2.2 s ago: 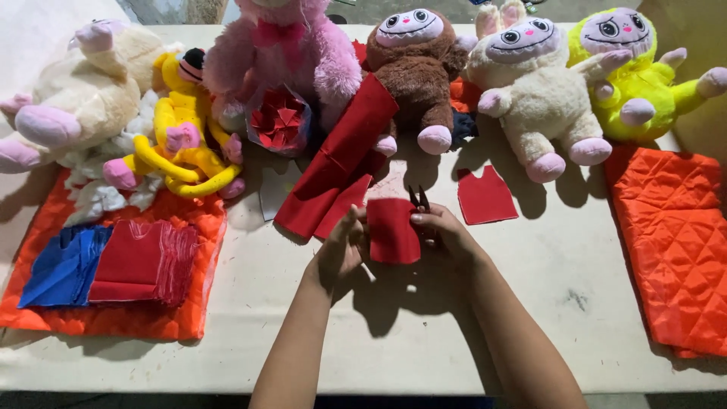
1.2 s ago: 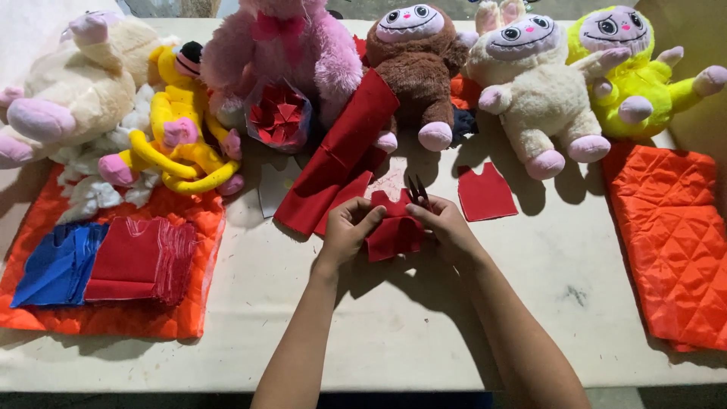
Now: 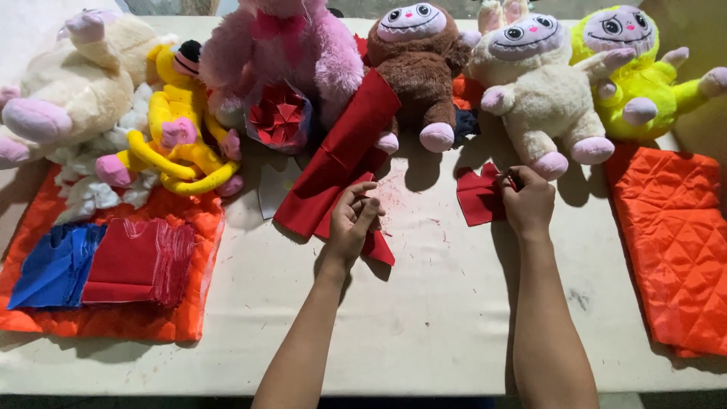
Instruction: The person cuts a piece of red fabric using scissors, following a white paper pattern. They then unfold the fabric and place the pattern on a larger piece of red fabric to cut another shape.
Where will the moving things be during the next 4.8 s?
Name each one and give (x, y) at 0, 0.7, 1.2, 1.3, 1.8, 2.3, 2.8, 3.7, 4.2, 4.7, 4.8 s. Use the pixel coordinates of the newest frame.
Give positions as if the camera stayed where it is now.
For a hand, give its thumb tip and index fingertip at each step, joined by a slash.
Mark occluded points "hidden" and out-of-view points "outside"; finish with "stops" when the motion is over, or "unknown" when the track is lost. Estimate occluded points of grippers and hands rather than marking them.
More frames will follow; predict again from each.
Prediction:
small thread-snip scissors: (507, 181) (503, 178) (503, 178) (502, 177) (482, 179) (436, 183) (434, 190) (416, 217) (414, 231) (431, 232) (437, 223)
large partly rolled red fabric: (338, 159) (338, 159) (338, 159) (338, 159) (347, 164) (351, 152) (338, 166) (333, 225) (342, 238) (341, 269) (341, 272)
left hand: (376, 199)/(374, 186) (381, 201)/(377, 186) (384, 202)/(379, 186) (384, 203)/(379, 186) (326, 178)/(312, 169) (340, 156)/(329, 142) (345, 161)/(331, 170) (297, 208)/(309, 210) (321, 215)/(326, 213) (319, 257)/(314, 246) (315, 260)/(310, 254)
right hand: (504, 177)/(506, 173) (504, 185)/(509, 176) (506, 185)/(510, 177) (505, 185)/(510, 178) (482, 185)/(488, 176) (424, 187)/(416, 191) (431, 193)/(407, 197) (411, 218)/(402, 234) (407, 250)/(416, 254) (418, 266)/(431, 261) (417, 258)/(428, 253)

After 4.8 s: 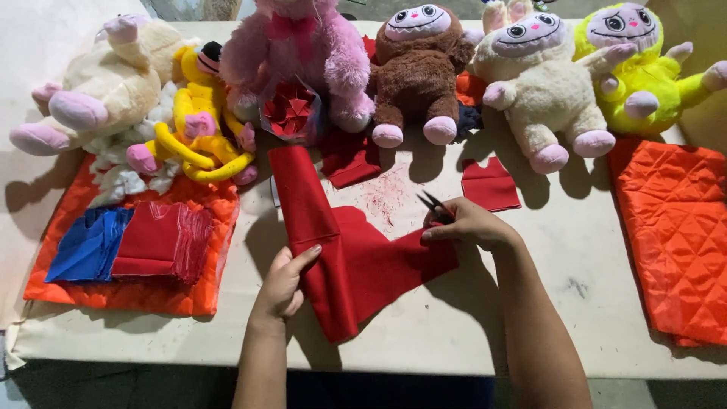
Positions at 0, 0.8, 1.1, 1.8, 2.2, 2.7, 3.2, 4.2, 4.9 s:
small thread-snip scissors: (438, 209) (461, 177) (460, 179) (380, 161) (408, 176) (388, 205) (383, 185) (407, 184) (389, 219)
large partly rolled red fabric: (346, 254) (334, 257) (337, 258) (349, 285) (348, 302) (354, 301) (347, 286) (357, 243) (353, 248)
white paper pattern: (275, 191) (275, 191) (275, 191) (275, 191) (275, 191) (275, 191) (275, 191) (312, 179) (346, 172)
small yellow tailor's chalk: (298, 173) (298, 173) (298, 173) (298, 173) (298, 173) (298, 173) (298, 173) hidden (324, 163)
left hand: (323, 242)/(318, 238) (290, 264)/(300, 239) (262, 268)/(281, 248) (326, 315)/(315, 358) (299, 361)/(319, 368) (319, 352)/(315, 335) (309, 330)/(306, 314) (307, 176)/(264, 163) (328, 165)/(331, 164)
right hand: (420, 242)/(430, 238) (442, 189)/(443, 184) (445, 184)/(442, 186) (390, 162)/(386, 161) (411, 176)/(406, 168) (393, 207)/(399, 210) (384, 182)/(388, 180) (407, 191)/(408, 169) (387, 220)/(381, 214)

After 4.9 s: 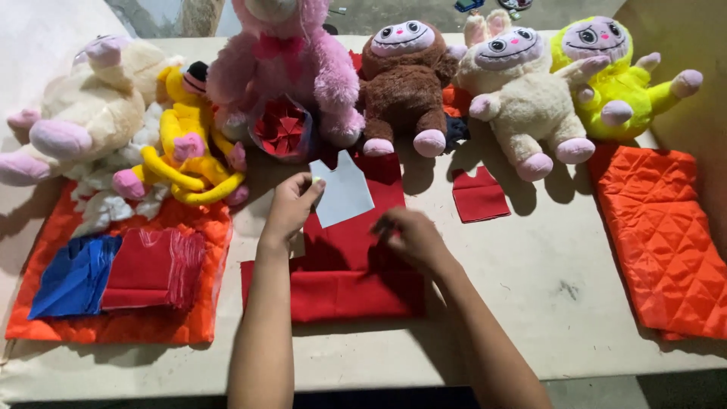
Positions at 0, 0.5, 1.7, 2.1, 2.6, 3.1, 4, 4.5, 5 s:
small thread-snip scissors: (385, 234) (368, 323) (400, 225) (409, 216) (451, 190) (437, 188) stops
large partly rolled red fabric: (351, 265) (354, 271) (343, 284) stops
white paper pattern: (341, 190) (358, 188) (384, 212) (387, 214) (392, 207) stops
small yellow tailor's chalk: (317, 181) (335, 176) (331, 201) stops
left hand: (321, 183)/(324, 181) (338, 178)/(339, 177) (335, 204)/(331, 202) (353, 206)/(346, 193) (401, 236)/(403, 220) (429, 251)/(403, 223) stops
right hand: (383, 235)/(378, 229) (375, 331)/(363, 323) (399, 238)/(388, 208) (412, 222)/(402, 194) (440, 197)/(453, 174) (429, 200)/(435, 173) (428, 196)/(432, 181) stops

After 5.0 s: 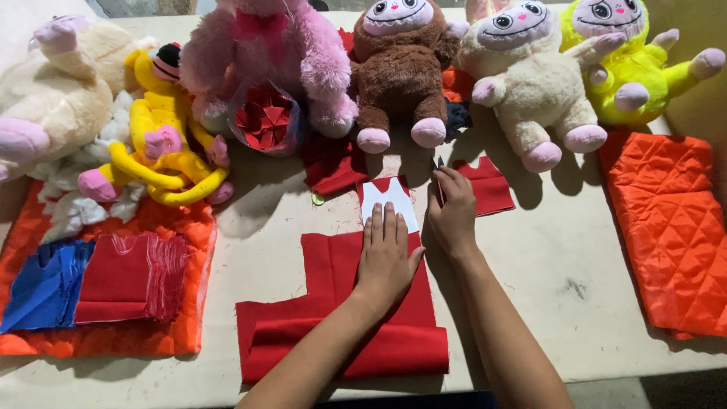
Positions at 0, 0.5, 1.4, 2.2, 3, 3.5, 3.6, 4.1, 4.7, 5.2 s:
small yellow tailor's chalk: (318, 199) (318, 199) hidden (450, 162) (444, 164) (437, 164) stops
left hand: (423, 248)/(400, 219) (422, 249)/(400, 219) (421, 254)/(409, 219) (423, 248)/(400, 217) (422, 244)/(408, 214) (410, 224)/(407, 208) (408, 224)/(407, 203) stops
right hand: (432, 186)/(433, 172) (430, 189)/(433, 172) (335, 198)/(335, 193) (454, 161)/(450, 162) (444, 167)/(445, 161) stops

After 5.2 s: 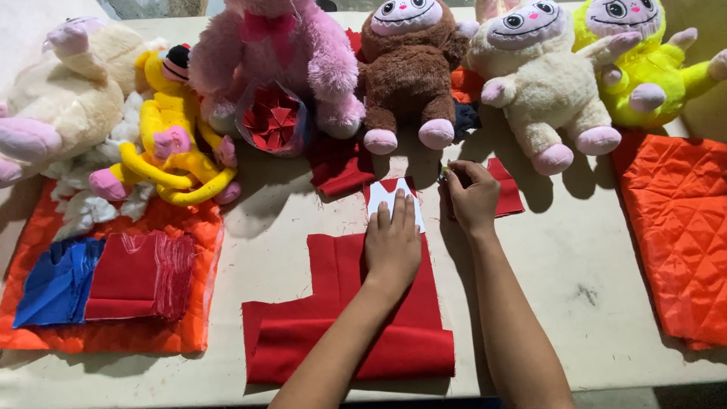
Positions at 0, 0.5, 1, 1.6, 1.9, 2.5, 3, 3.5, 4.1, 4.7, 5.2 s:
small yellow tailor's chalk: (445, 165) (445, 165) (419, 190) (412, 186) hidden hidden hidden hidden hidden hidden (392, 167)
left hand: (416, 229)/(410, 200) (417, 231)/(409, 200) (417, 229)/(410, 200) (408, 239)/(408, 204) (406, 243)/(404, 216) (410, 241)/(406, 241) (408, 246)/(405, 248) (410, 249)/(403, 251) (411, 245)/(398, 249) (417, 238)/(404, 220) (408, 244)/(398, 225)
right hand: (447, 172)/(449, 164) (447, 173)/(449, 164) (425, 194)/(421, 185) (415, 189)/(412, 187) (411, 172)/(406, 169) (413, 174)/(403, 173) (409, 175)/(410, 182) (405, 181)/(405, 190) (407, 183)/(406, 185) (393, 186)/(394, 188) (393, 167)/(391, 163)

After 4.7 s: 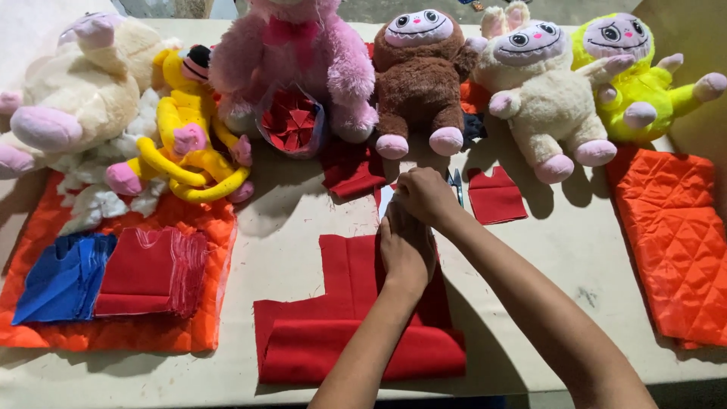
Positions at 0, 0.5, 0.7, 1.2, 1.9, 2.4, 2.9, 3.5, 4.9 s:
white paper pattern: (386, 200) (386, 200) (386, 200) (386, 200) (386, 200) (386, 200) hidden hidden (409, 220)
small yellow tailor's chalk: hidden (399, 172) hidden hidden hidden hidden hidden hidden (443, 201)
left hand: (429, 239)/(415, 222) (418, 246)/(407, 227) (414, 252)/(399, 223) (435, 230)/(416, 210) (426, 235)/(417, 213) (426, 238)/(417, 218) (425, 236)/(412, 223) (426, 233)/(415, 233) (400, 220)/(410, 213)
right hand: (401, 190)/(401, 192) (401, 172)/(399, 168) (404, 176)/(401, 171) (392, 182)/(389, 184) (392, 192)/(398, 198) (395, 183)/(386, 189) (383, 204)/(386, 211) (385, 196)/(390, 200) (449, 205)/(443, 199)

